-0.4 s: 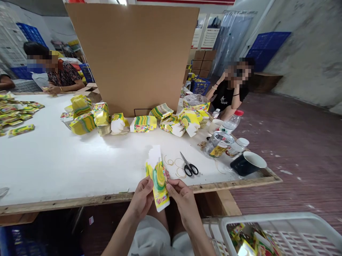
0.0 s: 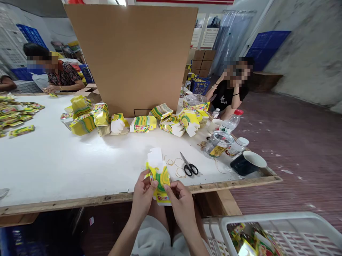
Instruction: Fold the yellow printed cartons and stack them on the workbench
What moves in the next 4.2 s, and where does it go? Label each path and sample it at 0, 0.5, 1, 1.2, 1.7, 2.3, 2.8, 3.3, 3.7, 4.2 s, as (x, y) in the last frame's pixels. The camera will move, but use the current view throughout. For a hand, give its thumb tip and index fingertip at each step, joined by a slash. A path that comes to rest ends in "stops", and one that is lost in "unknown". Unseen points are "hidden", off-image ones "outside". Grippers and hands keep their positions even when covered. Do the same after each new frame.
yellow printed carton: (160, 182) (166, 200) (165, 199) (165, 201) (186, 210) hidden hidden hidden hidden hidden
yellow printed carton: hidden (156, 166) (156, 166) (156, 166) (156, 166) (158, 170) (158, 184) (158, 187) stops
left hand: (157, 179)/(154, 171) (162, 197)/(159, 178) (164, 194)/(165, 179) (163, 194)/(163, 178) (173, 200)/(174, 183) (158, 189)/(161, 178) (154, 181)/(160, 176) (154, 182)/(162, 177) (152, 181)/(158, 177) (155, 179)/(159, 178)
right hand: (164, 184)/(166, 189) (171, 181)/(171, 186) (169, 187)/(167, 177) (166, 187)/(166, 179) (194, 196)/(190, 192) (166, 169)/(167, 171) (165, 185)/(163, 183) (164, 185)/(161, 189) (162, 186)/(156, 187) (158, 191)/(156, 197)

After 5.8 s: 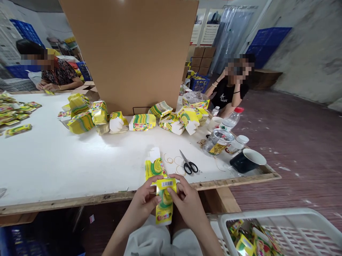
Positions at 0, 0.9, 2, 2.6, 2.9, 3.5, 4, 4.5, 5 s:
yellow printed carton: (157, 166) (156, 167) (158, 184) (163, 187) (166, 200) (165, 199) (164, 201) (167, 202) hidden
left hand: (164, 196)/(164, 177) (163, 184)/(162, 171) (153, 181)/(160, 176) (159, 189)/(157, 169) (162, 201)/(157, 172) (162, 194)/(162, 178) (162, 195)/(162, 176) (165, 197)/(167, 185) (158, 185)/(161, 176)
right hand: (167, 188)/(167, 178) (236, 217)/(236, 211) (164, 185)/(164, 184) (169, 185)/(170, 170) (173, 184)/(171, 185) (168, 190)/(167, 177) (168, 191)/(167, 178) (171, 186)/(171, 184) (211, 193)/(209, 192)

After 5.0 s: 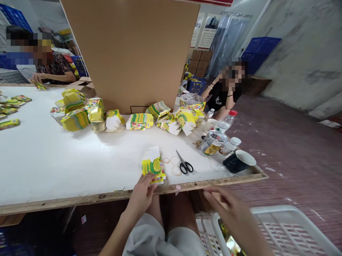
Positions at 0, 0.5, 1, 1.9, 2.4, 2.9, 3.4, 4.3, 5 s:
yellow printed carton: (155, 166) (158, 168) (155, 185) (160, 201) (160, 199) (162, 205) hidden hidden hidden
yellow printed carton: hidden hidden hidden (153, 166) (153, 166) (153, 166) (153, 167) (150, 183) (153, 185)
left hand: (156, 184)/(159, 175) (147, 177)/(148, 169) (151, 184)/(156, 174) (157, 200)/(155, 183) (157, 194)/(157, 178) (159, 199)/(157, 181) (151, 185)/(152, 173) (144, 179)/(151, 174) (150, 186)/(143, 167)
right hand: (207, 192)/(205, 191) (164, 169)/(165, 168) (159, 185)/(158, 182) (167, 183)/(166, 186) (164, 186)/(162, 177) (164, 183)/(162, 180) unknown

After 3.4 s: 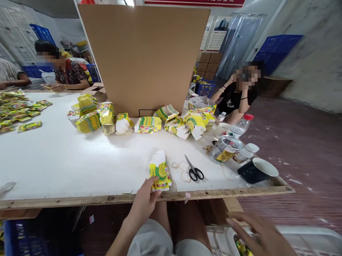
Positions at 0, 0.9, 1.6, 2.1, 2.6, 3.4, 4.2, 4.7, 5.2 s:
yellow printed carton: (161, 171) (159, 188) (162, 191) (170, 212) (168, 211) hidden hidden hidden hidden
yellow printed carton: hidden hidden hidden (161, 172) (161, 172) (161, 173) (159, 184) (172, 196) (164, 197)
left hand: (159, 190)/(160, 178) (152, 184)/(159, 178) (159, 191)/(151, 171) (167, 211)/(164, 182) (166, 205)/(167, 183) (161, 193)/(164, 180) (147, 180)/(155, 172) (158, 191)/(162, 185) (162, 198)/(164, 196)

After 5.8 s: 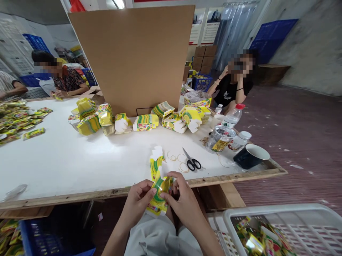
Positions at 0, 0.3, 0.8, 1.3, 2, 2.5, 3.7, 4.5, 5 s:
yellow printed carton: (161, 192) (158, 201) (158, 189) (166, 186) (167, 200) (166, 195) hidden hidden hidden
yellow printed carton: (157, 163) (157, 163) (157, 163) (157, 163) (157, 163) (157, 163) (159, 164) (158, 174) (160, 177)
left hand: (158, 188)/(159, 191) (156, 189)/(161, 191) (157, 179)/(162, 178) (163, 187)/(162, 178) (164, 199)/(160, 172) (164, 192)/(164, 175) (159, 178)/(161, 170) (152, 169)/(156, 163) (159, 175)/(162, 167)
right hand: (165, 192)/(167, 176) (164, 190)/(164, 187) (164, 186)/(162, 180) (168, 183)/(169, 180) (174, 182)/(172, 178) (170, 186)/(168, 174) (229, 195)/(229, 193) (166, 172)/(166, 171) (163, 178)/(165, 182)

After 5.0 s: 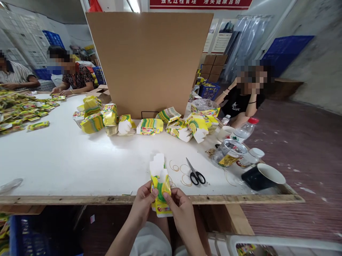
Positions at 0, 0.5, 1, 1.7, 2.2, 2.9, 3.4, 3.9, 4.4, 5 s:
yellow printed carton: (161, 190) (159, 193) (163, 202) (167, 209) (170, 218) hidden hidden hidden hidden hidden
yellow printed carton: hidden hidden hidden (161, 173) (161, 173) (160, 175) (165, 176) (159, 195) (162, 198) (165, 208)
left hand: (161, 188)/(163, 179) (157, 184)/(160, 186) (159, 201)/(157, 182) (165, 204)/(165, 188) (168, 208)/(167, 190) (159, 191)/(161, 180) (154, 183)/(155, 175) (153, 188)/(164, 185) (160, 189)/(159, 184) (160, 204)/(160, 183)
right hand: (164, 192)/(166, 196) (162, 195)/(167, 203) (171, 195)/(171, 180) (180, 194)/(175, 186) (173, 197)/(171, 191) (189, 197)/(189, 198) (172, 178)/(173, 179) (167, 196)/(166, 195) (165, 196)/(166, 202) (172, 199)/(171, 187)

